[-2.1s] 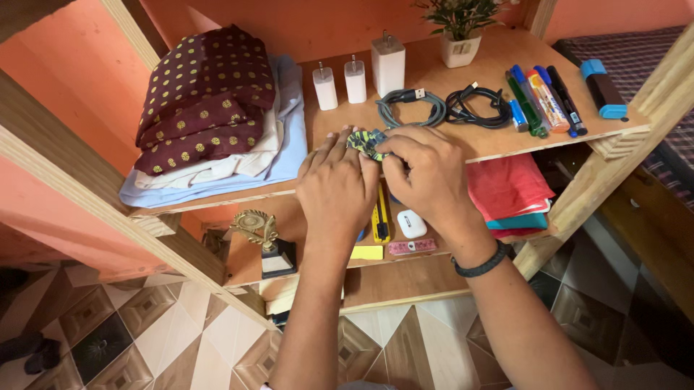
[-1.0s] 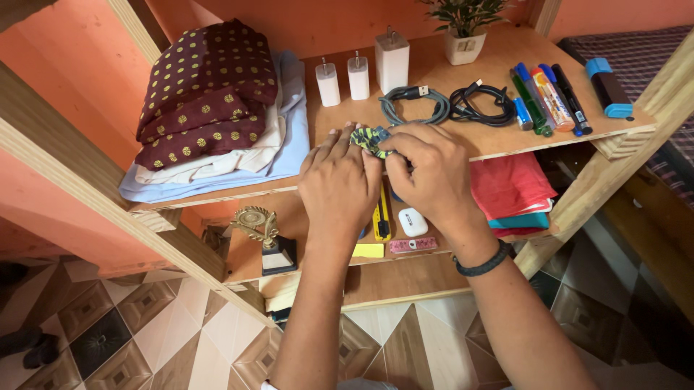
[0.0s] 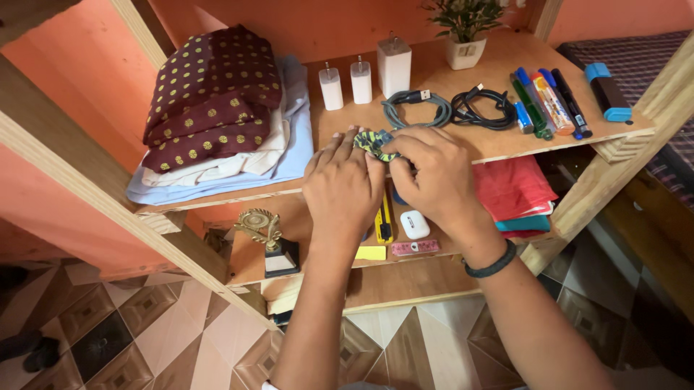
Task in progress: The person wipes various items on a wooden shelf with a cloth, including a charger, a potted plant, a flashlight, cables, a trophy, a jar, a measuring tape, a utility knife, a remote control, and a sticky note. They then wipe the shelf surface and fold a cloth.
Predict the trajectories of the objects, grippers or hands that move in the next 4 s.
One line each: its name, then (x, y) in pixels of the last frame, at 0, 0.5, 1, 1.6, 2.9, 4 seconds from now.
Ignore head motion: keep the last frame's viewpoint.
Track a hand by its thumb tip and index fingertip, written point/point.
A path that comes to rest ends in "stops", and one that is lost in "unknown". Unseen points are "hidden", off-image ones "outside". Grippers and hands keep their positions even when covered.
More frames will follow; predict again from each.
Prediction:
green patterned cloth: (375, 143) (381, 152) (350, 152) (417, 154) (358, 69) (406, 75)
small white charger: (331, 89) (331, 89) (331, 89) (331, 89) (332, 68) (321, 62)
left hand: (370, 153)/(361, 139) (368, 170)/(357, 159) (360, 186)/(358, 172) (315, 116)/(309, 83) (335, 81)/(321, 68) (330, 70)/(307, 49)
right hand: (397, 154)/(389, 148) (411, 163)/(385, 142) (370, 152)/(349, 150) (432, 135)/(412, 142) (375, 76)/(357, 45) (378, 68)/(381, 58)

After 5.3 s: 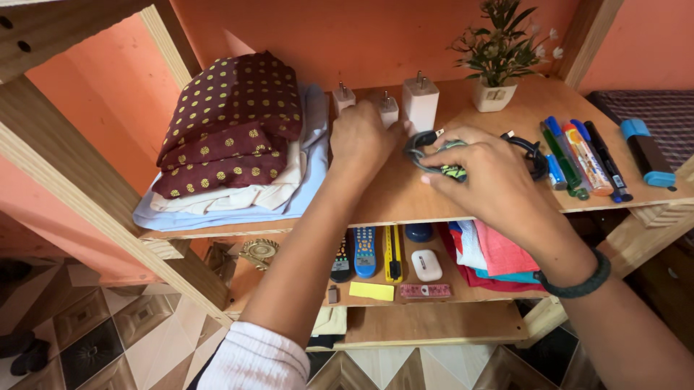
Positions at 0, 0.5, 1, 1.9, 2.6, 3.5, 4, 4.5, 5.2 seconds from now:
green patterned cloth: (450, 166) (424, 126) (440, 131) (467, 140) (469, 148) (465, 109) (427, 93) (382, 100) (425, 126)
small white charger: (387, 110) (377, 124) (384, 148) (385, 126) (353, 108) stops
large white charger: (420, 105) (420, 105) (420, 105) (420, 105) (420, 105) (412, 108) (388, 131) (377, 111) (379, 134)
left hand: (404, 127)/(375, 109) (380, 136)/(362, 123) (403, 168)/(392, 139) (368, 135)/(370, 127) (346, 114)/(351, 95) (363, 104)/(356, 84) (359, 105)/(401, 115) (348, 107)/(375, 93) (420, 168)/(365, 104)
right hand: (428, 177)/(426, 160) (432, 128)/(423, 91) (395, 94)/(399, 142) (439, 129)/(449, 148) (444, 135)/(453, 154) (425, 114)/(425, 83) (428, 104)/(438, 66) (336, 173)/(346, 99) (388, 134)/(406, 99)

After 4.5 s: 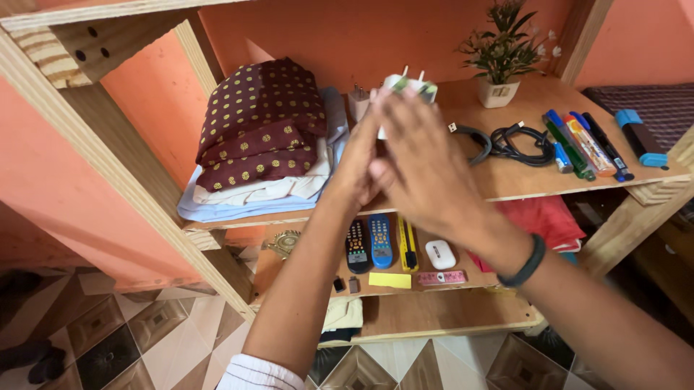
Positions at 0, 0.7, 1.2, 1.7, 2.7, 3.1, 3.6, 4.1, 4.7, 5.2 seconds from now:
green patterned cloth: (416, 89) (448, 115) (487, 115) (484, 131) (480, 159) (421, 151) (539, 141) (476, 132) (550, 92) hidden
large white charger: (403, 103) (407, 123) (445, 127) (413, 90) (396, 95) stops
coiled grey cable: (466, 145) (466, 145) (466, 145) (466, 145) (443, 145) (387, 144) stops
coiled black cable: (522, 144) (522, 144) (522, 144) (522, 144) (522, 144) (522, 144) (508, 139) (446, 127) (424, 134) (424, 134)
left hand: (376, 101)/(397, 89) (442, 154)/(389, 98) (439, 142)/(424, 87) (360, 110)/(376, 110) (381, 122)/(377, 113) (350, 114)/(351, 106) (387, 137)/(379, 118) (376, 136)/(370, 119) (380, 139)/(371, 122) (383, 141)/(373, 123)
right hand: (374, 157)/(384, 89) (415, 123)/(429, 91) (455, 140)/(446, 101) (403, 103)/(435, 79) (460, 177)/(462, 155) (410, 166)/(409, 151) (521, 162)/(526, 136) (466, 146)/(471, 129) (529, 102)/(534, 87) (518, 92)/(524, 91)

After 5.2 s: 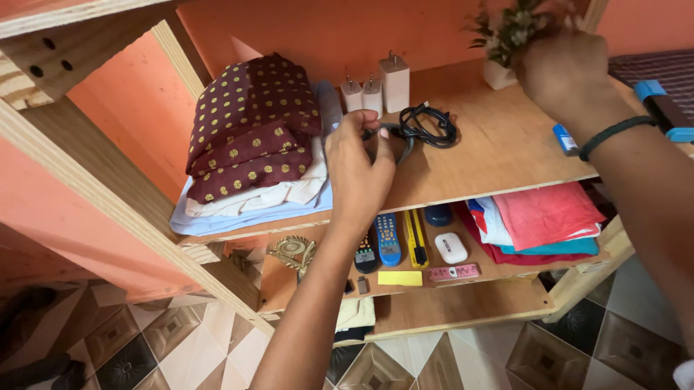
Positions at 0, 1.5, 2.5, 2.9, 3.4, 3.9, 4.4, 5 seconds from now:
green patterned cloth: hidden (507, 113) (535, 78) (542, 68) (527, 84) (502, 108) (497, 125) (444, 105)
small plant in white pot: (510, 47) (488, 71) (483, 40) (492, 46) stops
blue and black highlighter: (664, 110) (664, 110) (664, 110) (659, 109) (655, 107) (457, 79) (441, 100) (454, 131)
left hand: (380, 135)/(369, 117) (448, 128)/(439, 94) (448, 148)/(451, 103) (445, 151)/(445, 106) (452, 150)/(454, 103) (442, 120)/(453, 93) (429, 106)/(435, 100) (436, 118)/(456, 122)
right hand: (523, 71)/(530, 69) (472, 140)/(461, 98) (467, 85)/(486, 60) (518, 107)/(544, 49) (647, 116)/(662, 106) (466, 114)/(481, 106) (457, 131)/(464, 123) (462, 121)/(435, 86)

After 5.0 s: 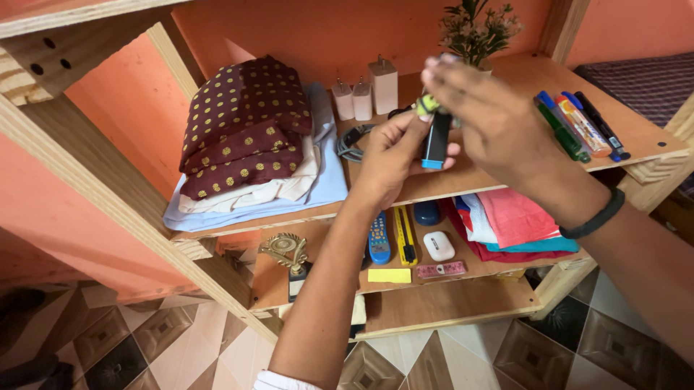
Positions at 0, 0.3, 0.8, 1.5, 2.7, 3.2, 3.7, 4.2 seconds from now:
green patterned cloth: (429, 104) (473, 64) (416, 121) (460, 123) (549, 84) (538, 66) (467, 127) (393, 191)
blue and black highlighter: (438, 128) (448, 115) (428, 119) (411, 112) (518, 84) stops
left hand: (423, 117)/(443, 121) (429, 121)/(447, 114) (374, 97)/(435, 120) (397, 98)/(438, 90) (452, 146)/(456, 88) (431, 145)/(445, 110) (362, 216)/(366, 188) (342, 215)/(349, 181)
right hand: (447, 119)/(420, 85) (507, 72)/(475, 50) (439, 143)/(428, 124) (453, 112)/(444, 100) (514, 71)/(528, 78) (528, 71)/(520, 64) (411, 215)/(390, 184) (445, 198)/(404, 187)

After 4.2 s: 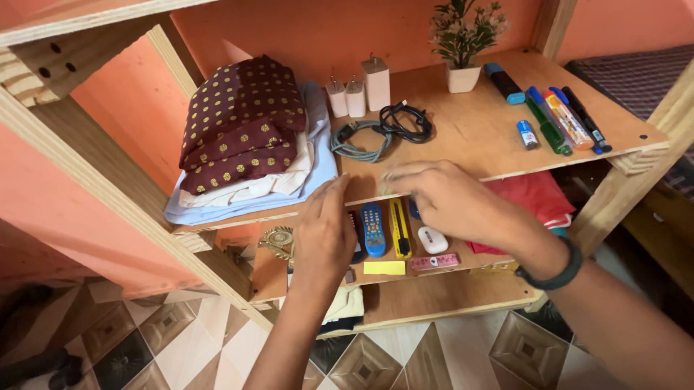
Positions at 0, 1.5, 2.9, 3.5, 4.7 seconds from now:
green patterned cloth: (386, 186) (497, 175) (407, 157) (382, 132) (499, 153)
coiled grey cable: (361, 141) (356, 133) (312, 113) (279, 149) (469, 48)
coiled black cable: (406, 122) (415, 118) (329, 100) (269, 100) (495, 44)
left hand: (337, 209)/(343, 176) (410, 152)/(417, 106) (308, 144)/(308, 131) (254, 154)/(260, 137) (475, 81)/(466, 62)
right hand: (436, 192)/(397, 182) (516, 172)/(482, 173) (425, 163)/(397, 154) (402, 138)/(374, 137) (529, 170)/(501, 163)

